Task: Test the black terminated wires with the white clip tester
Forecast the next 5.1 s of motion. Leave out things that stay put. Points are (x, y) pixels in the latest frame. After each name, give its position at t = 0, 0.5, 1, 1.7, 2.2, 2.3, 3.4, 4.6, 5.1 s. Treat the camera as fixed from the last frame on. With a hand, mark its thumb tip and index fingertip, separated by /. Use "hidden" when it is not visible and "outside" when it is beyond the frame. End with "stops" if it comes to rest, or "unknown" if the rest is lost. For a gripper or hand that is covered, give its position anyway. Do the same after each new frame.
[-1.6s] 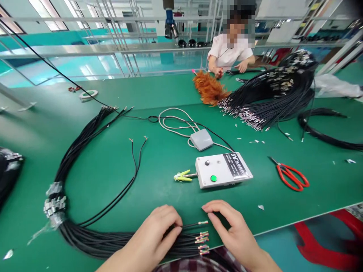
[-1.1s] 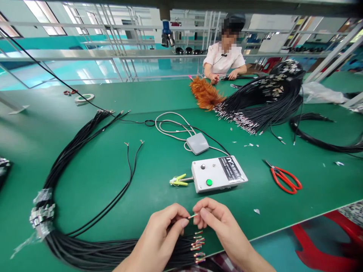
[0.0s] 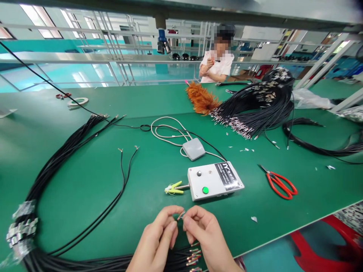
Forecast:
black terminated wire: (179, 217) (179, 219) (173, 215) (160, 195) (162, 194) (162, 194) (122, 208) stops
black terminated wire: hidden hidden hidden hidden hidden hidden (145, 232) (160, 237) (171, 235)
left hand: (177, 219)/(183, 218) (179, 215)/(179, 223) (171, 209)/(172, 220) (162, 190)/(161, 198) (164, 188)/(163, 196) (164, 188)/(163, 195) unknown
right hand: (183, 217)/(184, 224) (182, 218)/(185, 228) (177, 213)/(178, 219) (179, 186)/(180, 192) (179, 190)/(178, 183) (205, 188)/(199, 184) (215, 231)/(210, 226) (195, 237)/(188, 229) (199, 234)/(187, 228)

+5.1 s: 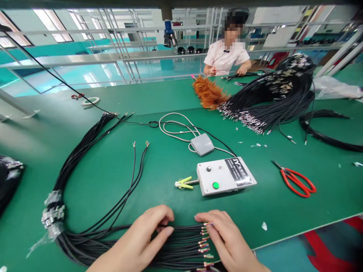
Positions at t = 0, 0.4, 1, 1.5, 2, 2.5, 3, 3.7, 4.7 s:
black terminated wire: (183, 226) (193, 220) (191, 217) (190, 213) (185, 218) (191, 211) (190, 211) (191, 208) (170, 189)
left hand: (170, 227)/(173, 225) (192, 219)/(193, 232) (192, 219)/(192, 227) (191, 216)/(189, 222) (193, 218)/(193, 219) (193, 207)/(190, 211) (191, 210)/(187, 217) (192, 208)/(191, 212) (171, 186)/(170, 191)
right hand: (210, 226)/(198, 221) (206, 211)/(201, 215) (201, 208)/(200, 213) (201, 205)/(198, 213) (195, 211)/(195, 221) (196, 211)/(196, 219) (193, 210)/(191, 212) (194, 208)/(194, 215) (190, 182)/(190, 186)

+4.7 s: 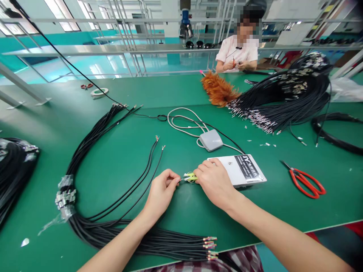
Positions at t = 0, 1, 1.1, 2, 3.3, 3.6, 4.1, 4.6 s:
black terminated wire: (180, 181) (182, 178) (181, 178) (118, 149) hidden hidden hidden hidden
black terminated wire: hidden hidden hidden (160, 218) (197, 205) (197, 204) (196, 205) (193, 203)
left hand: (181, 178)/(180, 182) (183, 176)/(183, 180) (183, 176)/(182, 180) (119, 137)/(115, 134) (203, 205)/(200, 213) (202, 206)/(200, 209) (197, 201)/(195, 207) (193, 200)/(194, 210)
right hand: (198, 175)/(198, 179) (239, 194)/(234, 194) (235, 196)/(229, 197) (227, 218)/(218, 211) (212, 204)/(208, 207) (203, 205)/(201, 209) (198, 206)/(200, 214) (197, 205)/(198, 205)

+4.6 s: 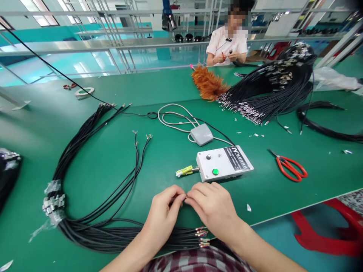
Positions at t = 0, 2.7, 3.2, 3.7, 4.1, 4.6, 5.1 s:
black terminated wire: hidden hidden hidden (175, 220) (177, 216) (179, 207) (181, 205)
right hand: (188, 198)/(190, 198) (228, 203)/(215, 198) (296, 169)/(296, 168) (275, 149)/(275, 143) (198, 208)/(192, 207) (186, 206)/(187, 209) (186, 200)/(187, 204)

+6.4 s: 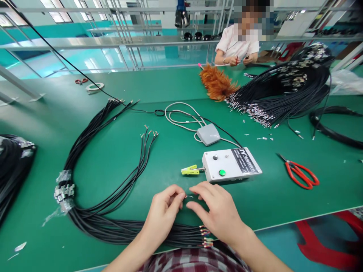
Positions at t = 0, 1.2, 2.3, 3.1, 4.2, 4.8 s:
black terminated wire: (186, 196) (180, 173) (124, 167) hidden hidden hidden
black terminated wire: hidden hidden (169, 214) (199, 210) (192, 206) (195, 205)
left hand: (186, 193)/(186, 203) (181, 170)/(181, 176) (98, 136)/(109, 145) (197, 210)/(200, 215) (196, 206)/(196, 216) (196, 204)/(197, 220)
right hand: (191, 199)/(189, 197) (193, 173)/(193, 167) (221, 211)/(218, 208) (217, 215)/(212, 217) (206, 206)/(204, 212) (201, 209)/(202, 214)

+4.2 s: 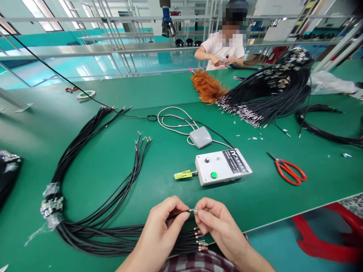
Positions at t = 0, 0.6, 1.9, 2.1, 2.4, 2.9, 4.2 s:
black terminated wire: (184, 212) (187, 210) (189, 210) (191, 216) (184, 211) (191, 204) (171, 182)
left hand: (189, 211)/(188, 221) (188, 209)/(189, 225) (188, 212)/(192, 221) (188, 217)/(195, 228) (186, 209)/(186, 223) (195, 205)/(194, 211) (170, 182)/(169, 190)
right hand: (197, 211)/(197, 216) (193, 213)/(195, 219) (193, 216)/(194, 216) (195, 220)/(197, 222) (186, 215)/(188, 217) (186, 209)/(191, 215) (188, 175)/(188, 175)

